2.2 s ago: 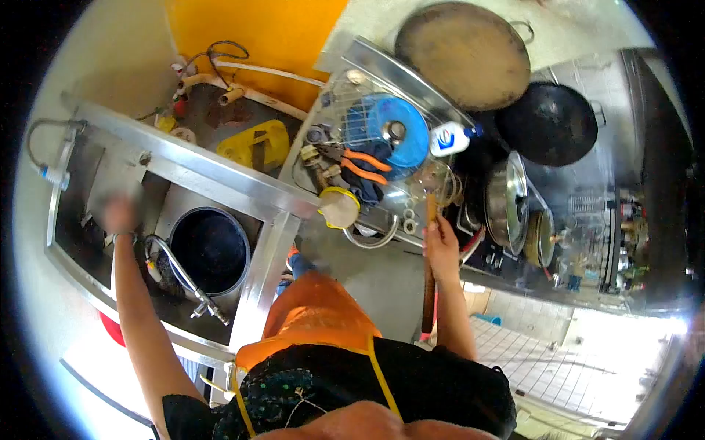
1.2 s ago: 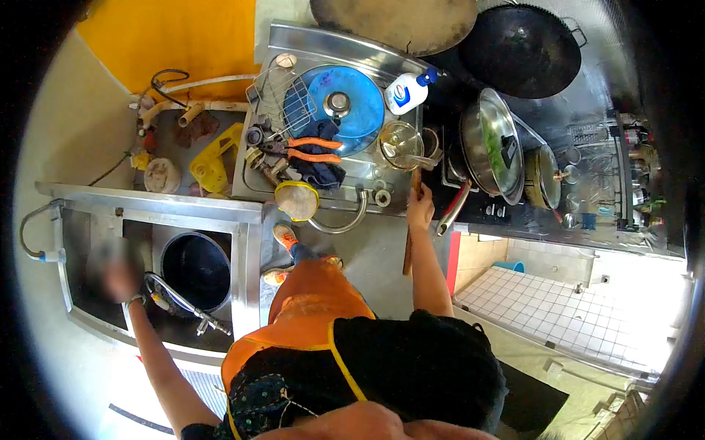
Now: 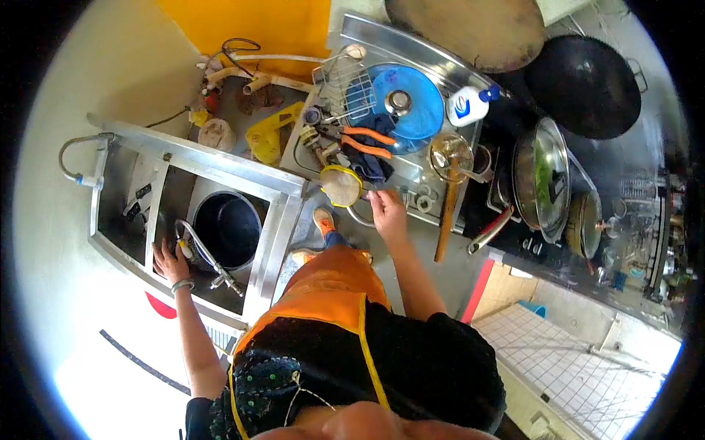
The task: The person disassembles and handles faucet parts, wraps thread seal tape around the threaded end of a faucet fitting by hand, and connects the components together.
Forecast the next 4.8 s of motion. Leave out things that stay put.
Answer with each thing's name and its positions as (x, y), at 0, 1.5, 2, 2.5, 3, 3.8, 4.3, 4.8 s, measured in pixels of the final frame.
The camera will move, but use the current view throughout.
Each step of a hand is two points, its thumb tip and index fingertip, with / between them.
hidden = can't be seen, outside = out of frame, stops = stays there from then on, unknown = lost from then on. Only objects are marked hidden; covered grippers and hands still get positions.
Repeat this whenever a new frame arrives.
steel gooseneck faucet: (352, 212) (352, 212) (355, 208) (351, 169) (361, 145) (234, 263) (165, 196) (168, 206)
curved faucet with white and yellow filter tip: (205, 254) (213, 249) (193, 234) (200, 249) stops
small yellow-rimmed strainer: (340, 185) (340, 185) (340, 185) (360, 171) (350, 177) hidden hidden hidden
cream plastic mounting nut: (310, 136) (310, 136) (310, 136) (311, 122) (317, 90) (201, 255) (214, 235) (220, 228)
left hand: (177, 245)/(162, 239) (217, 260)/(206, 257) (211, 250)/(197, 243) (235, 238)/(225, 227) (234, 211)/(228, 199) (186, 288)/(178, 268) (173, 275)/(177, 270) (174, 269)/(182, 264)
right hand: (369, 195)/(373, 195) (333, 136)/(334, 135) (349, 216)/(361, 205) (369, 202)/(380, 203) (394, 190)/(393, 203) (288, 255)/(286, 247) (201, 371)/(182, 363) (184, 274)/(167, 250)

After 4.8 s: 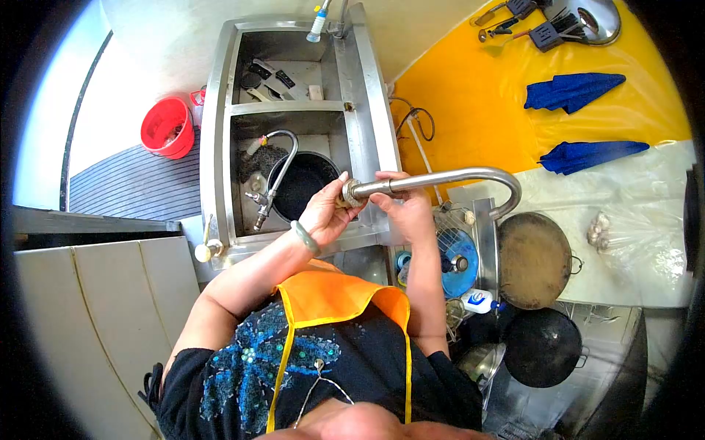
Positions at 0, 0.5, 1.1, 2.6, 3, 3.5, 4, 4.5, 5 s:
steel gooseneck faucet: (435, 178) (431, 213) (428, 215) (422, 219) (419, 221) (420, 229) (418, 234) (417, 234) (411, 227)
cream plastic mounting nut: (348, 194) (347, 198) (345, 196) (344, 203) (344, 203) (344, 209) (342, 212) (339, 214) (334, 210)
left hand: (341, 173)/(350, 181) (346, 190)/(360, 181) (338, 182)/(351, 186) (344, 198)/(344, 198) (347, 218)/(347, 197) (347, 220)/(347, 206) (347, 228)/(347, 207) (344, 221)/(345, 207) (336, 216)/(339, 201)
right hand: (374, 197)/(383, 173) (388, 210)/(375, 193) (389, 209)/(376, 193) (384, 211)/(371, 199) (384, 212)/(372, 199) (382, 218)/(370, 208) (381, 222)/(368, 211) (377, 222)/(365, 211) (369, 217)/(358, 207)

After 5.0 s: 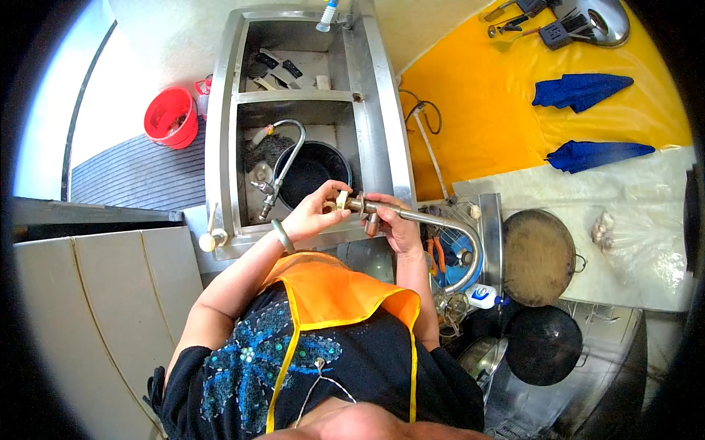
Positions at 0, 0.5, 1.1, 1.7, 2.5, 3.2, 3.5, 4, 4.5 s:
steel gooseneck faucet: (424, 218) (419, 213) (416, 211) (413, 205) (413, 201) (413, 200) (412, 201) stops
cream plastic mounting nut: (343, 200) (335, 199) (320, 213) (315, 209) (314, 207) (317, 206) (317, 209) (316, 210) (316, 216)
left hand: (347, 205)/(349, 190) (334, 188)/(343, 198) (334, 186)/(340, 204) (326, 178)/(338, 200) (330, 182)/(334, 198) (327, 173)/(339, 191) (331, 182)/(338, 201) (330, 184)/(335, 201) (332, 185)/(336, 208)
right hand: (381, 207)/(369, 197) (371, 205)/(361, 195) (367, 204)/(358, 194) (362, 197)/(355, 189) (362, 193)/(354, 186) (362, 192)/(355, 186) (361, 195)/(354, 189) (360, 198)/(353, 192) (363, 202)/(354, 195)

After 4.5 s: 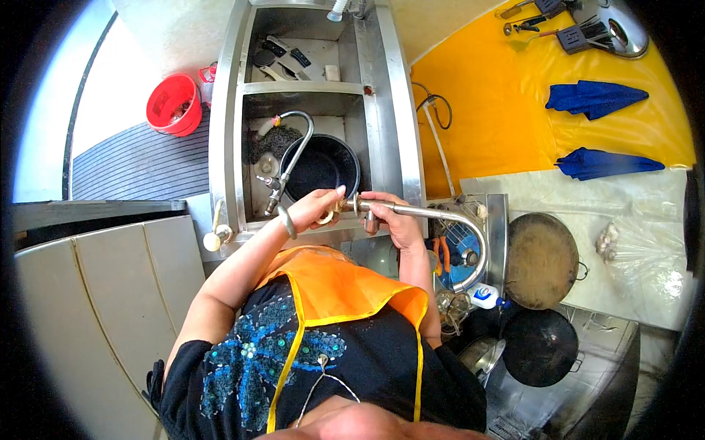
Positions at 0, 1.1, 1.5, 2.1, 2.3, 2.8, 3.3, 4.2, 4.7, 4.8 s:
cream plastic mounting nut: (325, 217) (324, 230) (324, 231) (323, 232) (318, 237) (324, 237) (329, 237) (320, 234) hidden hidden
small brass nut: (339, 205) (339, 211) (342, 208) (340, 209) (334, 218) (341, 218) (344, 216) (334, 215) (332, 205) (330, 206)
left hand: (342, 185)/(345, 208) (342, 191)/(345, 220) (339, 195)/(349, 210) (341, 203)/(348, 212) (341, 198)/(340, 226) (345, 205)/(348, 217) (342, 204)/(348, 220) (341, 200)/(339, 228) (347, 210)/(350, 202) (347, 212)/(347, 203)
right hand: (374, 206)/(365, 197) (374, 213)/(366, 204) (374, 214)/(365, 205) (373, 216)/(366, 206) (370, 219)/(362, 211) (371, 219)/(363, 212) (376, 219)/(369, 210) (369, 219)/(361, 210) (376, 208)/(369, 201) (380, 205)/(369, 200)

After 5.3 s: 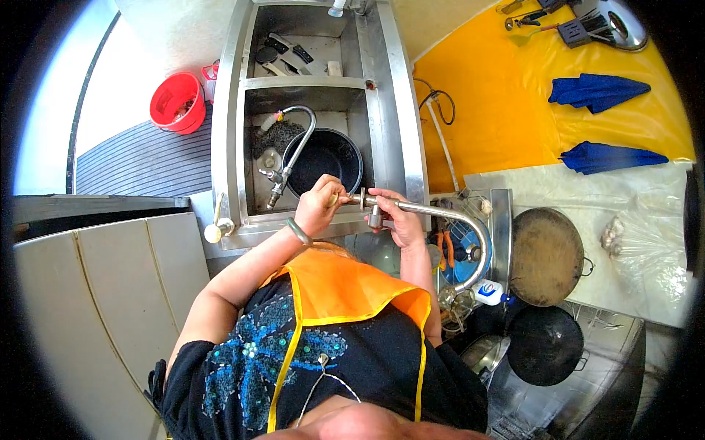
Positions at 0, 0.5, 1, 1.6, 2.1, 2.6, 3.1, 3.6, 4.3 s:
steel gooseneck faucet: (426, 209) (420, 216) (419, 219) (437, 217) (426, 221) (425, 228) (448, 236) (492, 288) (479, 350)
small brass nut: (334, 199) (336, 196) (329, 189) (325, 186) (335, 192) (336, 200) (334, 206) hidden hidden
left hand: (346, 198)/(342, 192) (343, 192)/(341, 187) (337, 184)/(334, 181) (336, 186)/(331, 187) (351, 199)/(354, 192) (349, 202)/(345, 202) (350, 213)/(348, 213) (365, 225)/(367, 224) (431, 289)/(436, 280)
right hand: (381, 197)/(372, 192) (379, 196)/(374, 190) (382, 200)/(373, 192) (407, 195)/(400, 186) (383, 207)/(378, 197) (381, 222)/(373, 212) (435, 229)/(424, 215) (484, 282)/(478, 265) (470, 340)/(470, 330)

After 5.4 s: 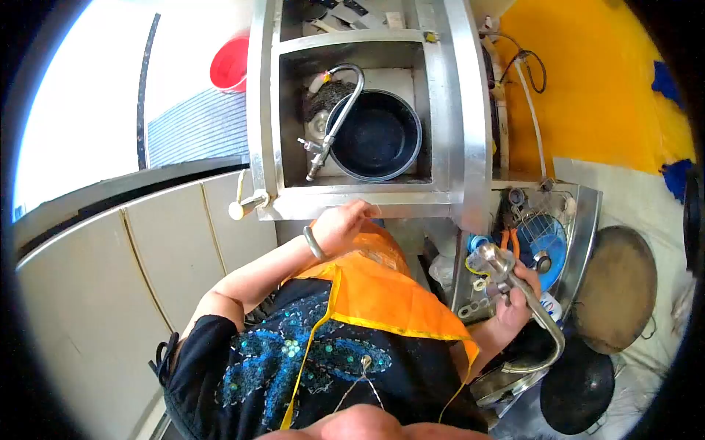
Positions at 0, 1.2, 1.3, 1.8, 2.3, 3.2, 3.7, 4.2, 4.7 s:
steel gooseneck faucet: (531, 300) (474, 244) (485, 251) (502, 258) (499, 257) (495, 239) (505, 266) (497, 277) (497, 277)
curved faucet with white and yellow filter tip: (343, 113) (304, 98) (308, 104) (315, 112) (309, 109) (318, 119) (329, 105) (345, 104) (336, 108)
left hand: (368, 223)/(371, 214) (323, 97)/(332, 106) (328, 100)/(335, 111) (339, 116)/(350, 120) (339, 117)/(350, 120) (343, 134)/(347, 139) (337, 155)/(322, 147) (327, 145)/(324, 134) (331, 149)/(327, 143)
right hand: (515, 290)/(517, 270) (436, 222)/(435, 200) (445, 224)/(445, 202) (464, 227)/(463, 205) (466, 229)/(463, 206) (520, 234)/(494, 204) (496, 257)/(488, 233) (479, 270)/(471, 245) (462, 259)/(458, 238)

